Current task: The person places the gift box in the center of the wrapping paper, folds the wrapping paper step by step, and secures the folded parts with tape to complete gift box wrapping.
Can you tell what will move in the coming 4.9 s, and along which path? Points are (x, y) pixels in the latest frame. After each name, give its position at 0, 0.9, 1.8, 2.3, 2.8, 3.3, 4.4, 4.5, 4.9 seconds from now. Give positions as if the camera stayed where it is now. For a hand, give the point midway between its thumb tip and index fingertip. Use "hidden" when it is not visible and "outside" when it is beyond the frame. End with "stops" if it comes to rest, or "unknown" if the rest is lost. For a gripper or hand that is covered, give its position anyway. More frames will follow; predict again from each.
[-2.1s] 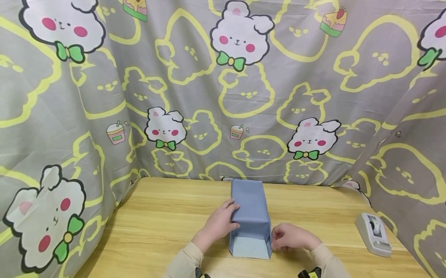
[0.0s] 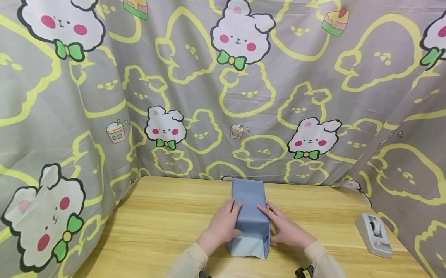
left hand: (242, 220) (255, 231) (247, 222) (253, 222) stops

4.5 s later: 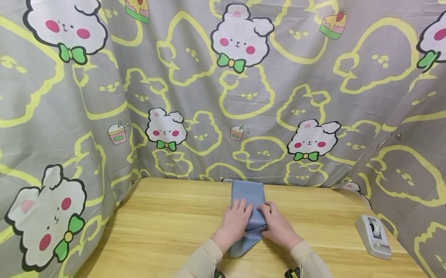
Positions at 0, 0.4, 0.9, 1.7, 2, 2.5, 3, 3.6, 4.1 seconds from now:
left hand: (250, 224) (251, 223) (246, 221) (238, 222) (238, 224) (243, 220) (246, 221) stops

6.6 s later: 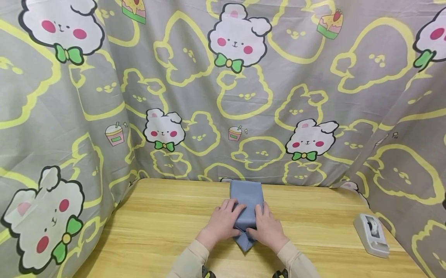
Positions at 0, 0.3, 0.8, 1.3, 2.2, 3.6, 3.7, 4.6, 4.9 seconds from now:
left hand: (245, 221) (244, 221) (243, 222) (242, 231) (243, 225) (244, 231) (245, 229) (244, 221) (245, 220)

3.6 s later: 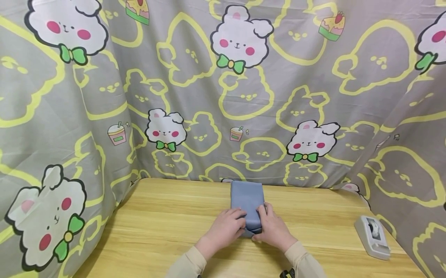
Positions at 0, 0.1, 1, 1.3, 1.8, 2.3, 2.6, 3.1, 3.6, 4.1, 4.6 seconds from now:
left hand: (245, 231) (245, 229) (245, 222) (245, 220) (246, 218) (245, 223) (245, 221) (245, 225) (244, 222) stops
right hand: (255, 227) (255, 227) (255, 224) (254, 223) (253, 222) (254, 221) (255, 225) (258, 224) (258, 224) (258, 224) (312, 215)

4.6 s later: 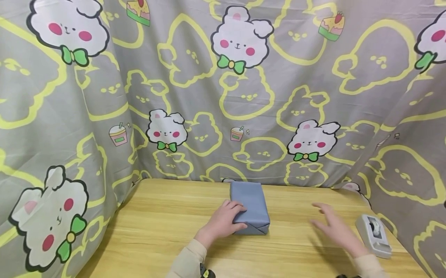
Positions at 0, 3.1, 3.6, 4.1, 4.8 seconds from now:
piece of clear tape: hidden (382, 233) (309, 216) (250, 223) (246, 223)
right hand: (313, 214) (386, 236) (314, 209) (254, 218) (249, 217)

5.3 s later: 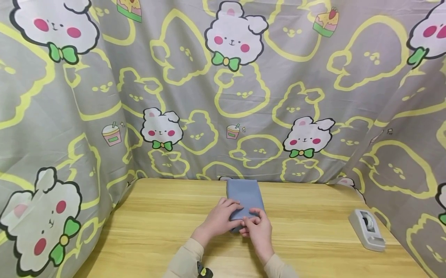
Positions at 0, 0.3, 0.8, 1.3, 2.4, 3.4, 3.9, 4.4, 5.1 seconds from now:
left hand: (244, 215) (243, 215) (243, 215) (244, 216) (246, 216) (244, 217) (232, 205) stops
right hand: (247, 215) (248, 216) (249, 215) (250, 212) (245, 220) (250, 219) (261, 208) (262, 211) (262, 217)

